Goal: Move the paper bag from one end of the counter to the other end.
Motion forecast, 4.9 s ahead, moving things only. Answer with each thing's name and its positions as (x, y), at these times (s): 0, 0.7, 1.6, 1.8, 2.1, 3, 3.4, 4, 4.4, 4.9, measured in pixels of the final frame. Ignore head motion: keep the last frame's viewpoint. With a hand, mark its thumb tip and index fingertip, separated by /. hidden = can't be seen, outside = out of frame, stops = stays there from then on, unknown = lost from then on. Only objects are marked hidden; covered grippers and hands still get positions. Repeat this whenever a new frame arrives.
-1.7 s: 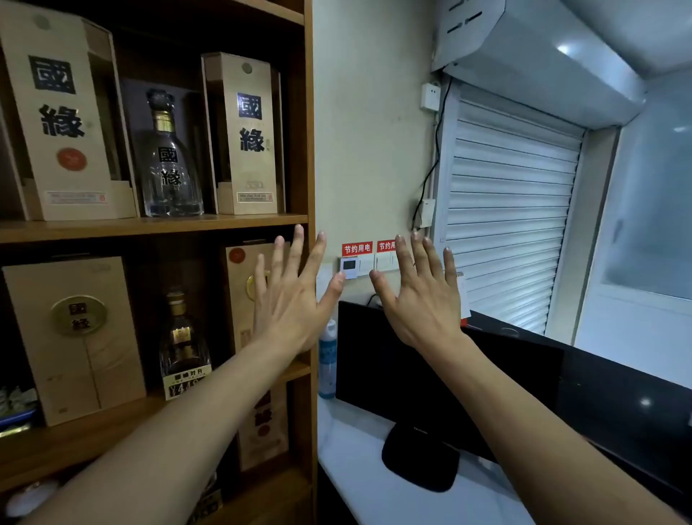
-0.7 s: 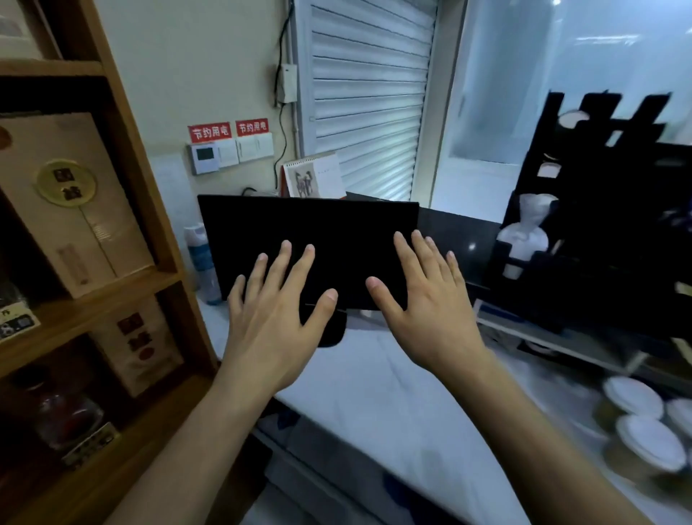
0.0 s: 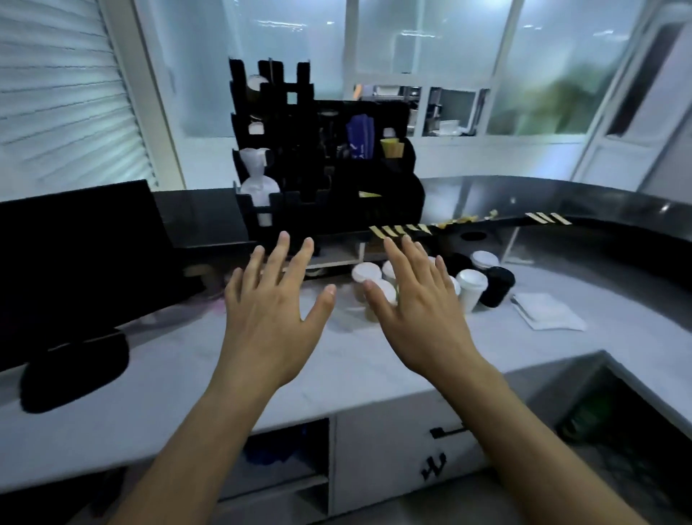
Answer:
left hand: (340, 285)/(318, 236) outside/(656, 281) outside outside unknown
right hand: (380, 283)/(401, 238) outside outside outside unknown

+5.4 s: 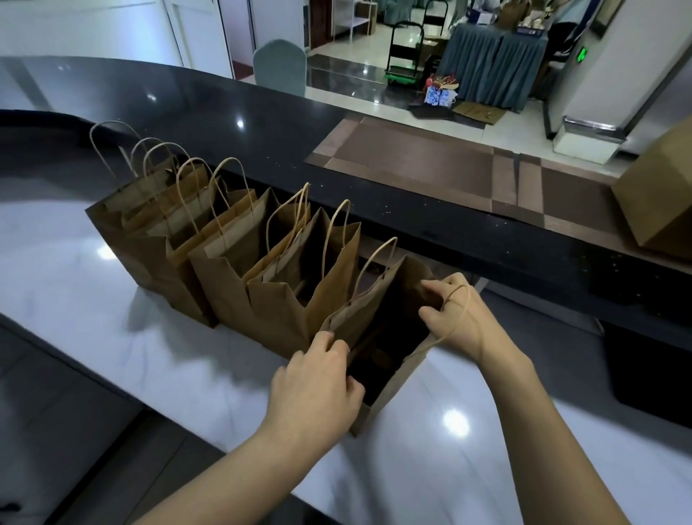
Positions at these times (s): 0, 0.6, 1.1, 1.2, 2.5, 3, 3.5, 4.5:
brown paper bag with handles: (387, 338) (366, 371) (286, 400) (261, 413) (298, 407) (325, 346) (346, 346) (272, 433)
left hand: (349, 366)/(348, 343) (323, 400)/(319, 331) (188, 451)/(185, 371) (136, 480)/(137, 393) (189, 449)/(204, 383) (259, 369)/(261, 318) (287, 364)/(288, 312) (152, 488)/(171, 406)
right hand: (424, 305)/(423, 279) (409, 334)/(411, 295) (316, 350)/(324, 306) (284, 360)/(294, 313) (323, 363)/(337, 326) (348, 303)/(359, 269) (374, 306)/(382, 275) (265, 418)/(316, 354)

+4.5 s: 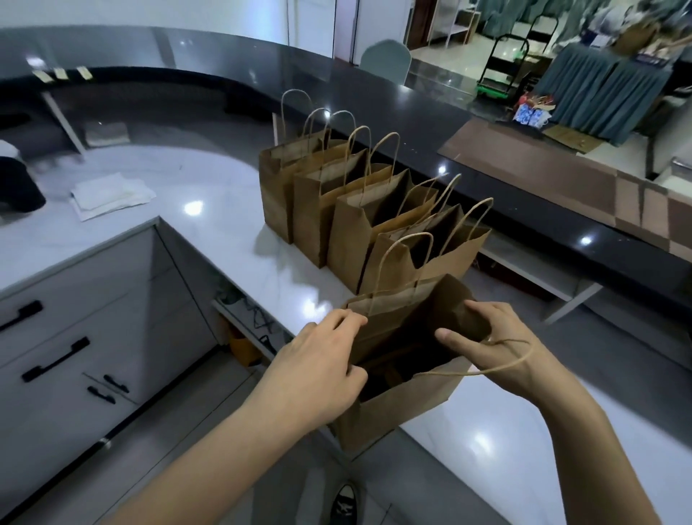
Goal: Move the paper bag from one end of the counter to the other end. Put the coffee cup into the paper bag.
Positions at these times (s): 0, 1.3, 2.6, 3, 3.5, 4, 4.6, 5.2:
brown paper bag with handles: (404, 359) (313, 354) outside outside outside outside outside outside
left hand: (357, 356)/(371, 306) (253, 381)/(247, 319) outside outside outside outside outside outside
right hand: (438, 332)/(459, 304) (379, 322)/(368, 283) (54, 303)/(26, 267) outside outside outside outside outside

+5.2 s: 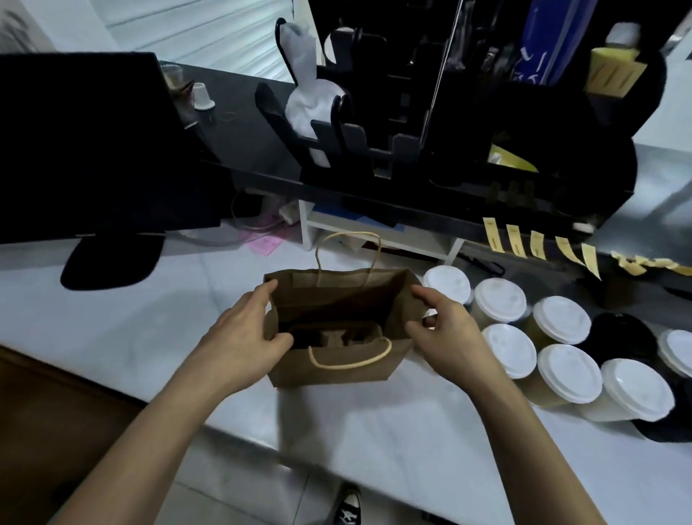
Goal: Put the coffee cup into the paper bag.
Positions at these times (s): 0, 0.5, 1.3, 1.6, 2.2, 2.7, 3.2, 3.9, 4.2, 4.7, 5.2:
brown paper bag with handles: (339, 327) (340, 313) (332, 308) (330, 306) (330, 303) (331, 302) (321, 324) (324, 296) (322, 293) (325, 295) (333, 303)
paper coffee cup with white lid: (438, 334) (438, 334) (438, 334) (438, 334) (434, 333) (459, 282) (327, 266) (306, 313) stops
left hand: (286, 329)/(273, 272) (287, 308)/(292, 277) (280, 311)/(291, 268) (297, 324)/(294, 259) (302, 335)/(301, 260) (306, 336)/(307, 256) (305, 335)/(297, 245) (301, 335)/(294, 246) (302, 334)/(294, 247) (305, 331)/(302, 247) (303, 322)/(309, 261)
right hand: (411, 323)/(410, 282) (403, 293)/(402, 262) (401, 301)/(403, 270) (424, 280)/(423, 270) (417, 327)/(461, 297) (432, 286)/(475, 244) (310, 281)/(330, 225) (303, 336)/(296, 290) (304, 333)/(294, 296) (301, 324)/(302, 282) (383, 251)/(375, 244)

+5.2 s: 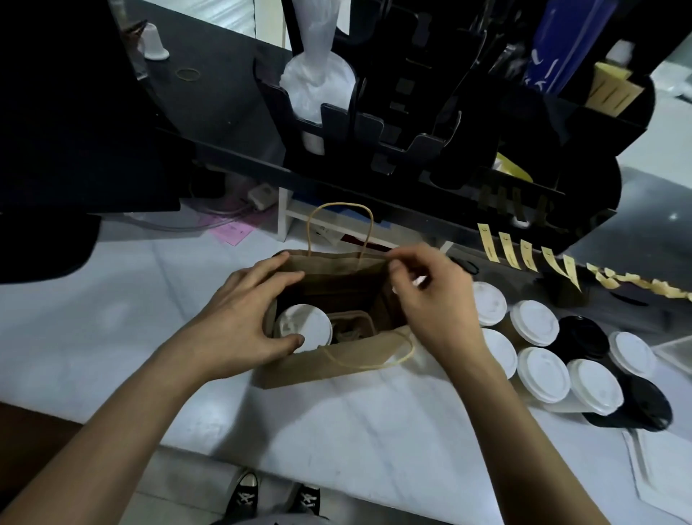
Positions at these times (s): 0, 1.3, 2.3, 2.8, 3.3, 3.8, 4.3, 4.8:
brown paper bag with handles: (337, 319) (339, 319) (330, 322) (333, 327) (333, 329) (334, 329) (332, 333) (356, 350)
paper coffee cup with white lid: (487, 304) (432, 269) (374, 288) (362, 308) (365, 316) (357, 325) (384, 335) (384, 335)
left hand: (302, 339)/(306, 268) (304, 347)/(311, 270) (306, 357)/(312, 267) (309, 363)/(315, 272) (309, 366)/(316, 276) (310, 368)/(316, 277) (308, 370)/(321, 283) (323, 368)/(342, 291)
right hand: (396, 264)/(387, 256) (415, 274)/(459, 234) (357, 306)/(379, 255) (350, 328)/(361, 280) (357, 339)/(366, 282) (361, 339)/(355, 292) (368, 309)/(370, 283) (446, 340)/(437, 316)

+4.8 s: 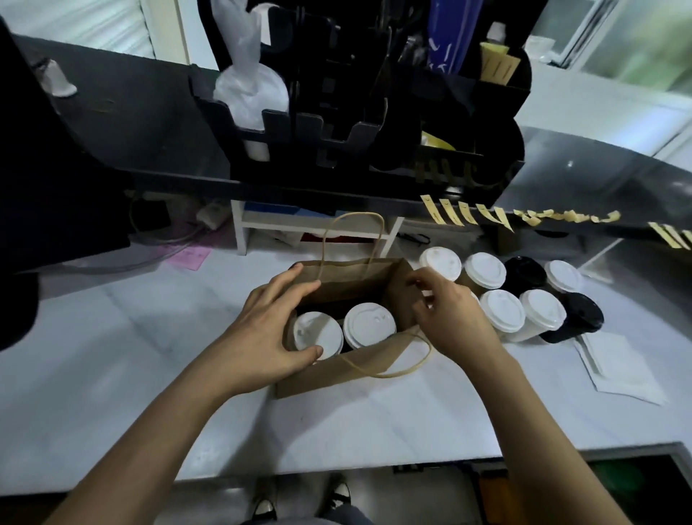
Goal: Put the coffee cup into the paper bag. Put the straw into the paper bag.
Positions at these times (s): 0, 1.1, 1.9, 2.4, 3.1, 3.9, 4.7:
brown paper bag with handles: (346, 327) (398, 305) (434, 218) stops
dark straws in clear wrappers: hidden (403, 47) (403, 47) (403, 47) (403, 47) (390, 24) outside
left hand: (321, 350)/(321, 277) (373, 301)/(363, 254) (497, 187)/(487, 162) (529, 71)/(519, 48) (438, 57)/(432, 25) (437, 48)/(424, 13) (469, 7)/outside
right hand: (420, 298)/(407, 280) (446, 275)/(434, 258) (498, 184)/(493, 162) (514, 57)/(508, 41) (413, 37)/(418, 26) (407, 24)/(405, 11) outside

